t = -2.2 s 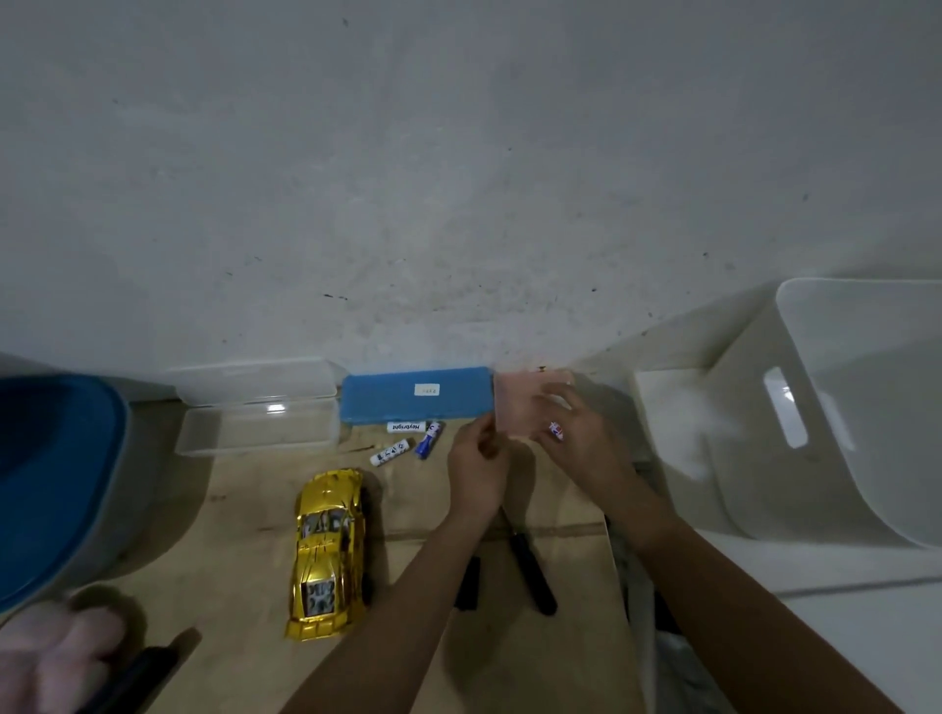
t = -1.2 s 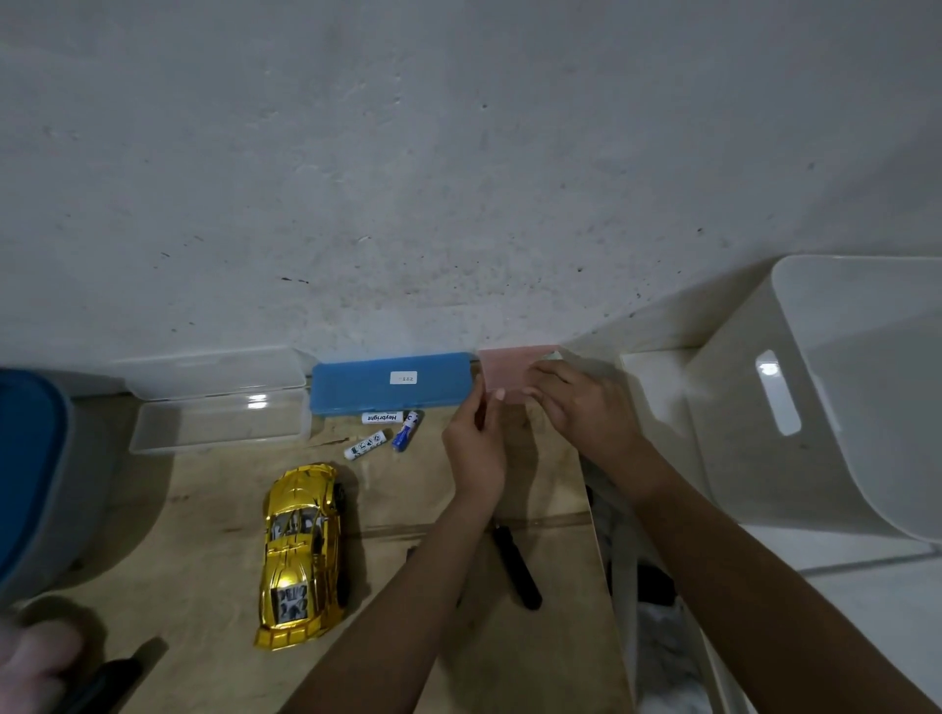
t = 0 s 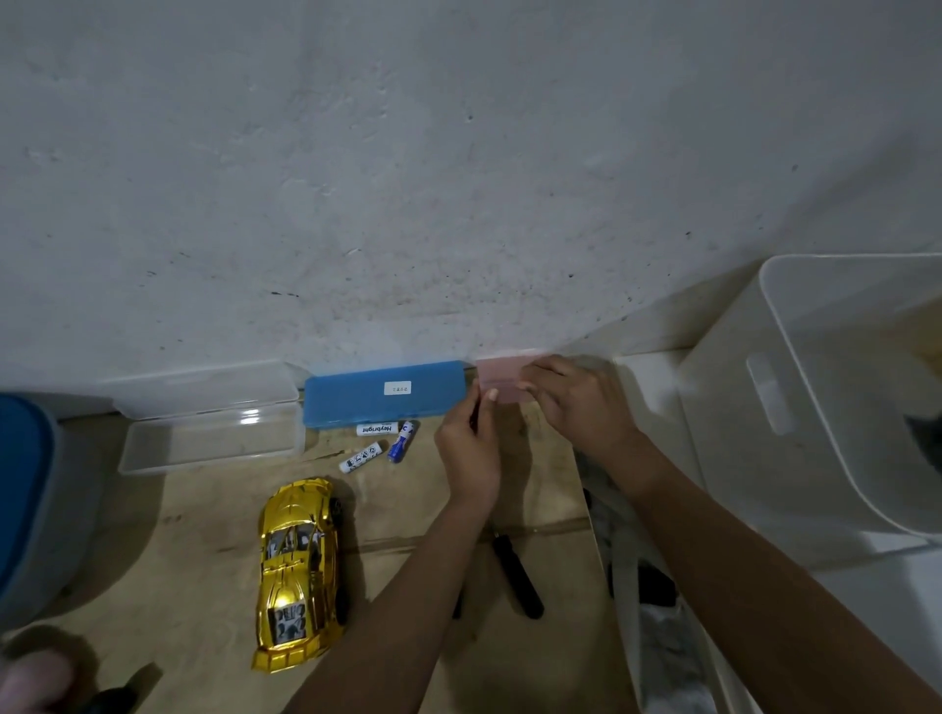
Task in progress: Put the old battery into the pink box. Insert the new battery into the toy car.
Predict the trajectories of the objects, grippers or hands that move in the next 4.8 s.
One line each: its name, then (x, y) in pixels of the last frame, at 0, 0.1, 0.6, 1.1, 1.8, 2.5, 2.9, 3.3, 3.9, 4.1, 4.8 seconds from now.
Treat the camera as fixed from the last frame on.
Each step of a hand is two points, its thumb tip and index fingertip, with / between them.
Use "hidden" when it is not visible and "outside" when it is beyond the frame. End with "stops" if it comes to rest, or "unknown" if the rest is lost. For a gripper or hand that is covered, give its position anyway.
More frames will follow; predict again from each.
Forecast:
pink plastic box: (511, 378) (510, 377) (511, 378) (529, 387) (518, 394) (520, 375) (515, 391) stops
bunch of blue-white batteries: hidden hidden (553, 387) (562, 355) (550, 350) (502, 400) (496, 406) (499, 390) stops
left hand: (489, 391)/(492, 379) (488, 387)/(489, 376) (488, 382)/(489, 373) (494, 402)/(493, 391) (491, 421)/(491, 412) (491, 431)/(477, 398) (485, 429)/(474, 403) (484, 429)/(477, 403) (493, 414)/(484, 395) (494, 415)/(488, 396) (371, 556)/(295, 503)
right hand: (531, 386)/(525, 378) (530, 382)/(523, 375) (530, 377)/(528, 371) (537, 340)/(538, 350) (517, 341)/(521, 337) (486, 410)/(484, 392) (508, 390)/(502, 375) (532, 390)/(529, 380) (538, 426)/(530, 412) (538, 419)/(530, 415) (435, 449)/(395, 444)

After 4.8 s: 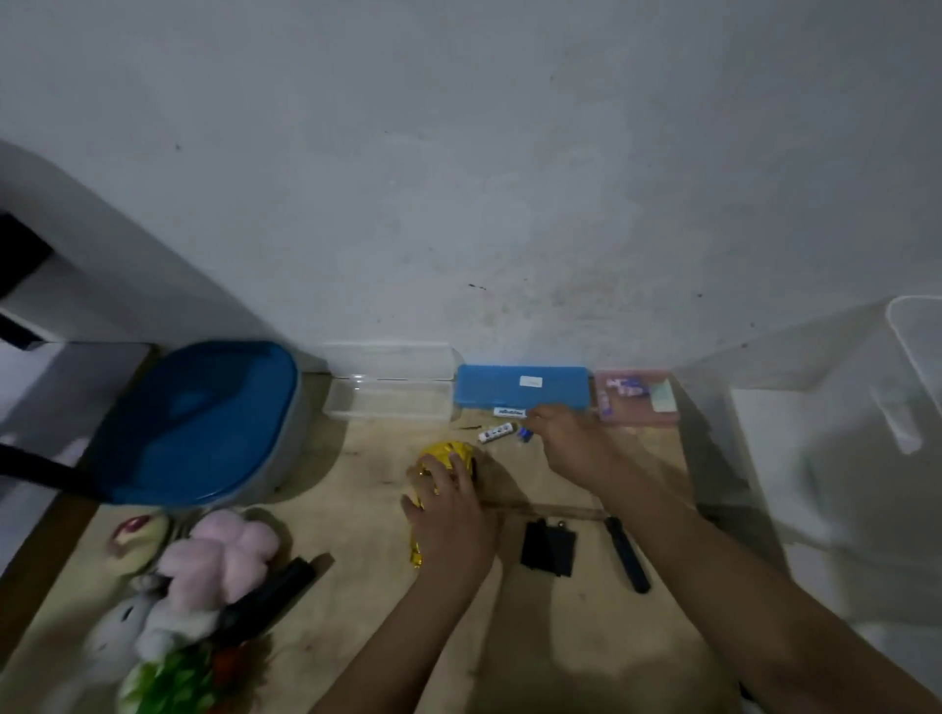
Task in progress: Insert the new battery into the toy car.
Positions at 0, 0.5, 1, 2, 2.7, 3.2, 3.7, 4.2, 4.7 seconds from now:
gold toy car: (445, 493) (442, 496) (433, 454) (437, 385) (452, 349) (431, 369) (375, 403) (420, 398) (415, 386)
blue-white battery: (525, 433) (530, 436) (469, 406) (468, 358) (465, 328) (444, 353) (380, 392) (422, 384) (418, 367)
white labelled battery: (496, 431) (496, 431) (496, 431) (496, 431) (496, 431) (496, 431) (489, 443) (425, 363) hidden
left hand: (498, 505)/(445, 450) (470, 498)/(423, 446) (415, 436)/(401, 387) (461, 437)/(391, 323) (466, 405)/(412, 290) (438, 425)/(396, 314) (381, 450)/(340, 361) (427, 450)/(387, 348) (422, 437)/(385, 331)
right hand: (557, 432)/(522, 425) (539, 434)/(522, 419) (462, 393)/(468, 388) (457, 355)/(445, 343) (474, 327)/(475, 315) (444, 351)/(451, 345) (497, 442)/(480, 431) (423, 370)/(419, 348) (422, 391)/(414, 390)

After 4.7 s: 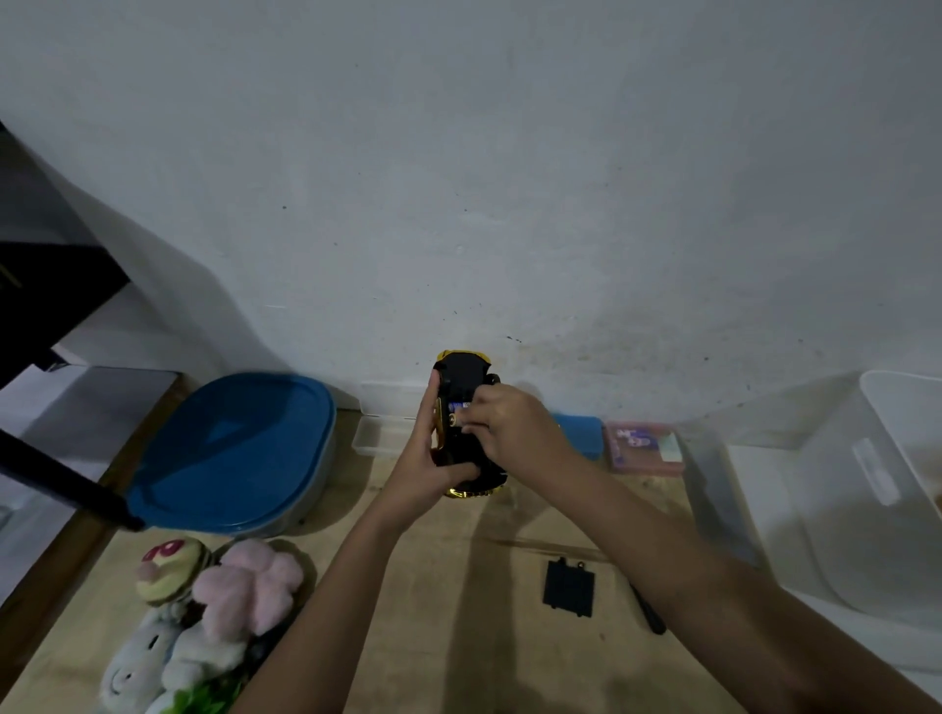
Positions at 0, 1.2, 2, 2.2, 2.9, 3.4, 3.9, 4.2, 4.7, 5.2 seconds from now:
gold toy car: (468, 423) (439, 452) (463, 430) (473, 423) (489, 438) (480, 442) (458, 442) (458, 457) (459, 472) (433, 542)
blue-white battery: (462, 406) (435, 439) (459, 416) (471, 408) (486, 422) (478, 426) (456, 426) (458, 441) (460, 456) (431, 526)
white labelled battery: hidden (439, 448) (463, 427) (472, 421) (489, 446) (479, 453) (452, 450) (458, 463) (460, 474) (433, 540)
white labelled battery: hidden (527, 452) (494, 419) (488, 430) (494, 461) (481, 468) (456, 462) (444, 483) (449, 491) (434, 555)
left hand: (471, 470)/(445, 371) (453, 492)/(411, 410) (473, 470)/(434, 385) (485, 466)/(443, 375) (500, 491)/(446, 377) (482, 505)/(442, 379) (459, 500)/(424, 378) (462, 518)/(429, 390) (460, 528)/(427, 415) (439, 589)/(405, 487)
right hand: (471, 427)/(463, 426) (547, 465)/(529, 455) (499, 419)/(487, 408) (496, 429)/(485, 414) (511, 454)/(524, 445) (500, 461)/(510, 462) (459, 449)/(499, 409) (435, 452)/(477, 423) (439, 470)/(461, 437) (565, 617)/(581, 566)

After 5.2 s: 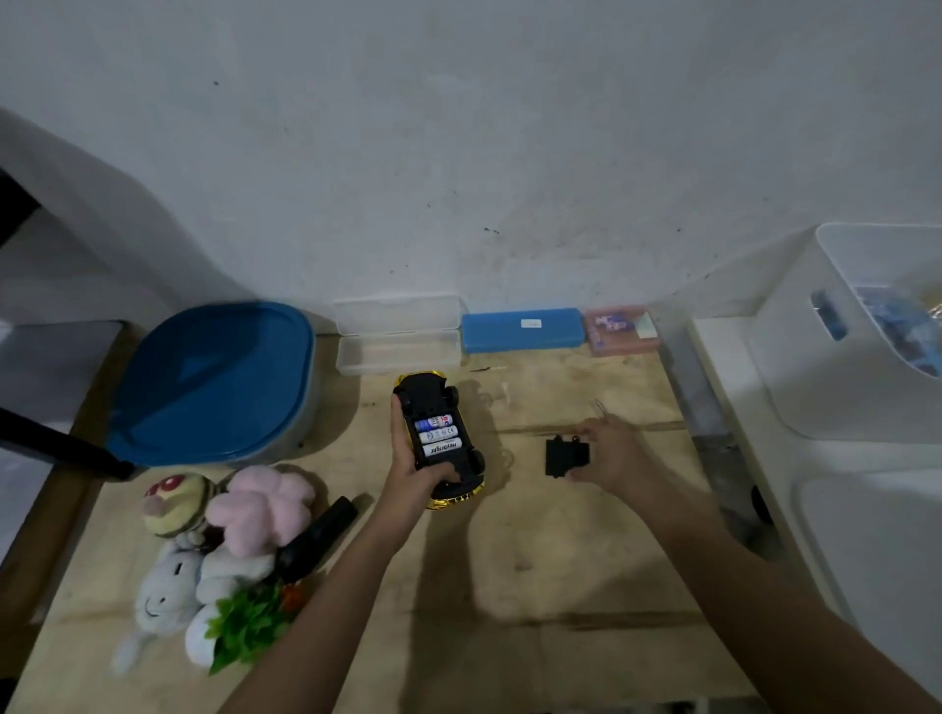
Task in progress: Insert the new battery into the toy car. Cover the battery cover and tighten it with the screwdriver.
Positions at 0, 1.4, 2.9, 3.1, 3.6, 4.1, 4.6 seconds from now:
gold toy car: (437, 437) (499, 350) (491, 275) (488, 269) (509, 276) (524, 308) (535, 403)
blue-white battery: (433, 423) (474, 335) hidden hidden hidden hidden hidden
white labelled battery: (442, 446) (499, 363) hidden hidden hidden hidden hidden
black battery cover: (567, 456) (502, 331) (488, 272) (485, 265) (507, 273) (523, 306) (534, 400)
left hand: (450, 476)/(401, 391) (505, 402)/(458, 291) (496, 273)/(445, 214) (480, 255)/(441, 203) (501, 268)/(472, 209) (515, 290)/(485, 235) (525, 390)/(497, 343)
right hand: (565, 484)/(574, 441) (522, 335)/(523, 310) (510, 254)/(507, 242) (504, 252)/(504, 222) (521, 242)/(528, 233) (534, 303)/(538, 260) (622, 453)/(636, 448)

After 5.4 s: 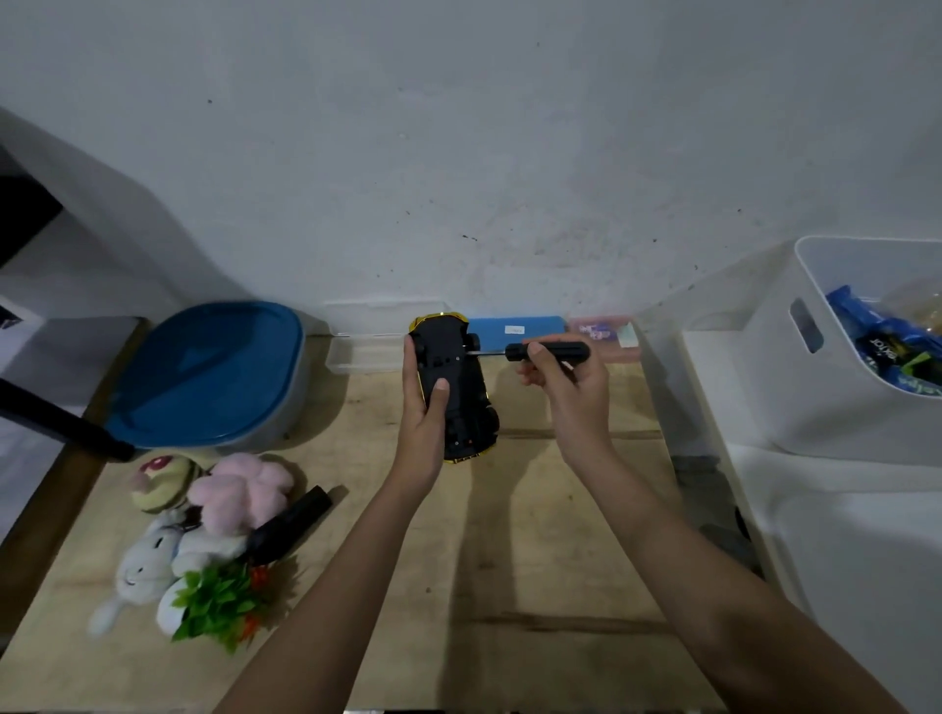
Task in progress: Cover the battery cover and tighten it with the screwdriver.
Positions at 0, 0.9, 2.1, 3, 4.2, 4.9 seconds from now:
gold toy car: (453, 386) (429, 374) (416, 333) (416, 325) (430, 321) (433, 325)
black battery cover: (452, 384) (431, 373) (418, 333) (418, 325) (431, 321) (435, 325)
black-handled screwdriver: (527, 352) (480, 346) (475, 295) (474, 276) (501, 281) (497, 293)
left hand: (446, 376)/(409, 330) (428, 362)/(394, 315) (416, 319)/(380, 262) (414, 310)/(378, 253) (427, 303)/(395, 243) (431, 305)/(402, 248)
right hand: (532, 347)/(538, 344) (484, 343)/(489, 335) (471, 290)/(486, 272) (474, 263)/(497, 254) (496, 265)/(517, 261) (488, 271)/(520, 304)

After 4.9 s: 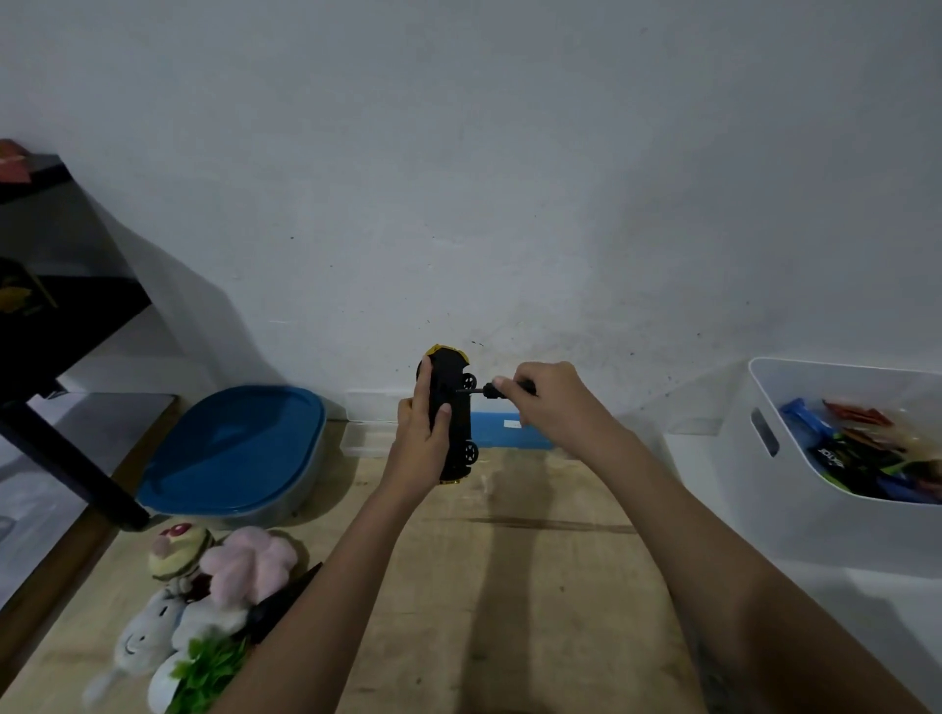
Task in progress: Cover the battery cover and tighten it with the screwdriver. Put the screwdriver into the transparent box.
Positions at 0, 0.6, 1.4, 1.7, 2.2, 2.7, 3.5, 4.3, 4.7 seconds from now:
gold toy car: (447, 414) (474, 420) (481, 433) (476, 491) (498, 524) (515, 535) (536, 544) (554, 536) (554, 536)
black battery cover: (449, 414) (477, 419) (483, 431) hidden hidden hidden hidden hidden hidden
black-handled screwdriver: (502, 390) (535, 383) (538, 412) (590, 444) (613, 500) (622, 504) (602, 486) (419, 432) (395, 443)
left hand: (447, 397)/(427, 351) (472, 407)/(455, 358) (483, 441)/(458, 375) (484, 486)/(465, 426) (510, 532)/(502, 474) (546, 541)/(536, 490) (569, 546)/(541, 499) (380, 455)/(343, 432) (380, 444)/(356, 420)
right hand: (495, 373)/(519, 400) (540, 382)/(542, 370) (536, 406)/(545, 408) (600, 435)/(598, 440) (626, 496)/(620, 502) (634, 501)/(628, 506) (615, 483)/(610, 485) (424, 433)/(424, 429) (405, 442)/(400, 434)

